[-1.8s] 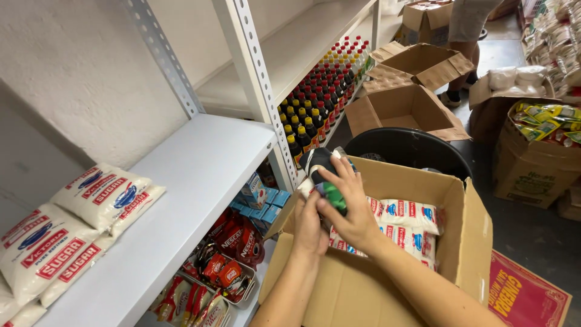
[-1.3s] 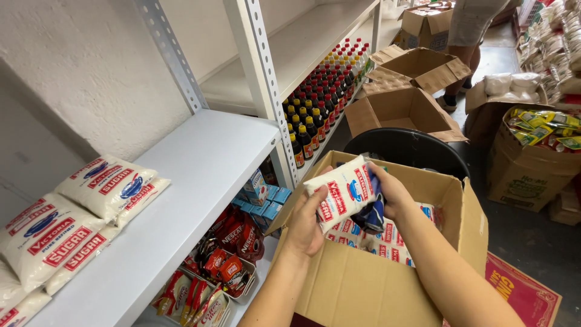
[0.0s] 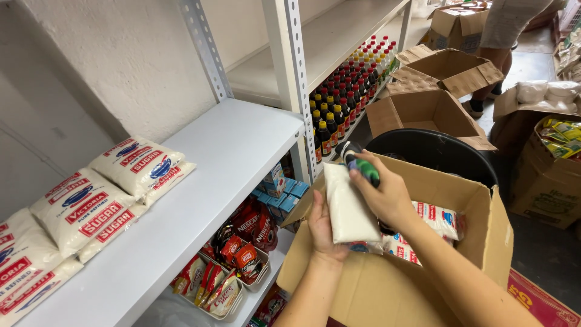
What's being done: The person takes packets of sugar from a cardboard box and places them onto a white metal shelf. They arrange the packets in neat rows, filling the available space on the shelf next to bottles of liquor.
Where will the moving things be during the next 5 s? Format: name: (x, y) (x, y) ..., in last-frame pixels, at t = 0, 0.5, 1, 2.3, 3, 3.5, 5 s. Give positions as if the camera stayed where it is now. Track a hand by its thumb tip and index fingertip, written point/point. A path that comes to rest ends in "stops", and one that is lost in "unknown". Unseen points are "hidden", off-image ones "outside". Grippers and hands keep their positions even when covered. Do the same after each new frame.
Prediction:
dark patterned cloth: (360, 163) (329, 217) (391, 215) (414, 259) (414, 259) hidden hidden
white Victoria sugar packet: (350, 204) (333, 185) (318, 199) (351, 209) (333, 242) (273, 255) outside
left hand: (314, 191)/(344, 177) (302, 189)/(332, 170) (287, 189)/(314, 172) (349, 181)/(332, 178) (318, 255)/(327, 234) (259, 262)/(263, 238) unknown
right hand: (350, 170)/(357, 147) (322, 250)/(314, 219) (391, 221)/(392, 199) (397, 204)/(365, 199) (308, 213)/(311, 189) (241, 233)/(248, 213) outside

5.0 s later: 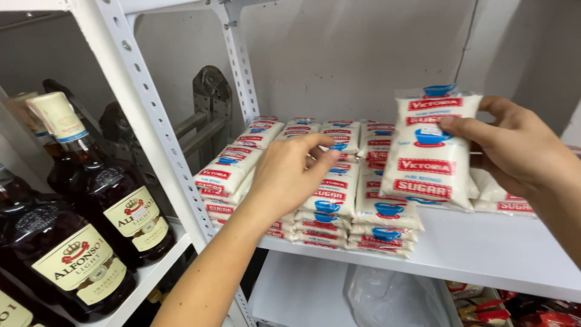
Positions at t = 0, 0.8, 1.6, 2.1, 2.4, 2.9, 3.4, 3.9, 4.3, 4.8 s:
white Victoria sugar packet: (429, 148) (337, 165) (333, 174) (334, 189) (334, 187) (333, 178) (333, 178) (333, 178) hidden hidden
left hand: (337, 157)/(333, 147) (286, 178)/(286, 170) (319, 211)/(326, 185) (312, 206)/(332, 187) (304, 207)/(333, 183) (302, 206)/(310, 179) (351, 185)/(357, 156) outside outside outside
right hand: (447, 119)/(462, 110) (341, 141)/(358, 136) (342, 148)/(356, 132) (328, 168)/(327, 164) (330, 166)/(327, 154) (346, 155)/(348, 143) (420, 171)/(408, 140) outside outside outside

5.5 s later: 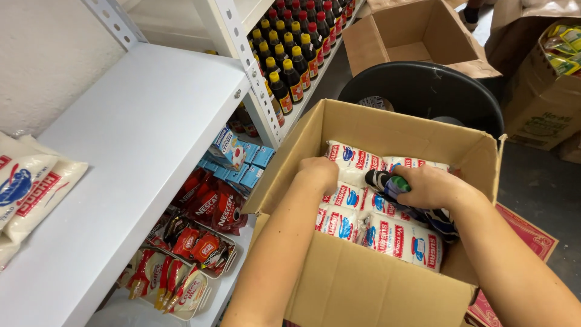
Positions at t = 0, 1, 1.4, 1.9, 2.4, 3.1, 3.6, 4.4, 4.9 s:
dark patterned cloth: (409, 198) (410, 164) (407, 181) (390, 172) (413, 172) (432, 128) (346, 128) (425, 204) (381, 177)
white Victoria sugar packet: (343, 195) (343, 197) (347, 167) (343, 152) (409, 136) (369, 156) (360, 158) (331, 150) (357, 152)
left hand: (325, 191)/(326, 183) (356, 194)/(348, 180) (358, 154)/(343, 141) (347, 136)/(339, 129) (407, 159)/(421, 129) (337, 130)/(367, 124) (318, 135)/(350, 114) (289, 154)/(308, 125) (304, 139)/(328, 104)
right hand: (401, 200)/(394, 177) (408, 160)/(416, 137) (402, 181)/(405, 156) (391, 183)/(394, 163) (412, 126)/(396, 125) (416, 130)/(431, 101) (345, 134)/(345, 101) (409, 185)/(400, 163) (383, 131)/(375, 131)

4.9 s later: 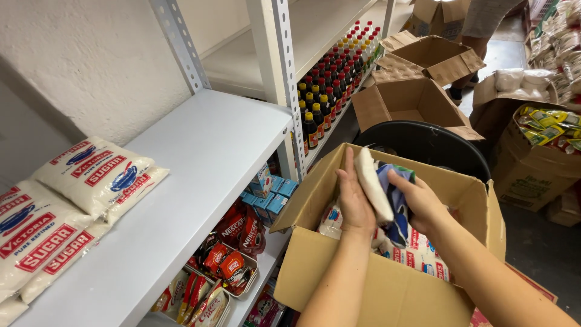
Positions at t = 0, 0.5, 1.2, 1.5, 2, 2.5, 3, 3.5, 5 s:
dark patterned cloth: (396, 200) (398, 223) (378, 167) (372, 149) (368, 216) (436, 254) stops
white Victoria sugar packet: (373, 186) (384, 179) (364, 188) (380, 192) (347, 183) (364, 188) (398, 188) (387, 216) (333, 231)
left hand: (334, 171)/(351, 147) (351, 175)/(368, 170) (336, 173)/(363, 158) (349, 170)/(376, 162) (311, 191)/(340, 165) (318, 183)/(350, 157) (394, 165)/(383, 147) (379, 177)/(377, 182) (319, 224)/(311, 199)
right hand: (393, 172)/(386, 172) (407, 171)/(388, 171) (379, 175)/(384, 150) (364, 158)/(375, 141) (379, 243)/(358, 223) (419, 182)/(413, 158) (430, 179)/(398, 156) (432, 216)/(402, 199) (345, 217)/(333, 182)

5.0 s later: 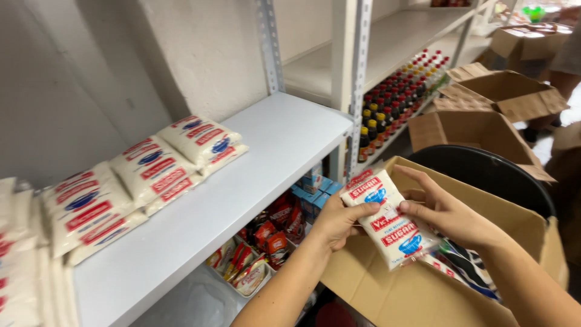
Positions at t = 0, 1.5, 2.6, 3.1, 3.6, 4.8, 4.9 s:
white Victoria sugar packet: (388, 218) outside outside outside stops
left hand: (378, 206)/(372, 187) outside outside outside outside (150, 228)/(115, 195) (205, 214)/(181, 187)
right hand: (403, 205)/(395, 177) outside outside outside outside (174, 171)/(136, 163) (223, 167)/(197, 159)

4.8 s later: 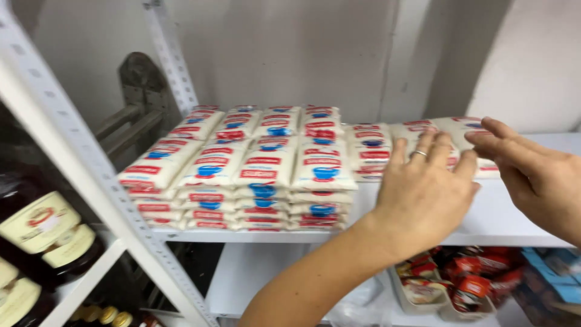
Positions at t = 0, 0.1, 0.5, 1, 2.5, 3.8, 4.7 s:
left hand: (474, 189)/(466, 150) (518, 206)/(507, 172) outside outside outside outside outside
right hand: (501, 157)/(476, 135) (534, 177)/(510, 157) outside outside outside outside outside

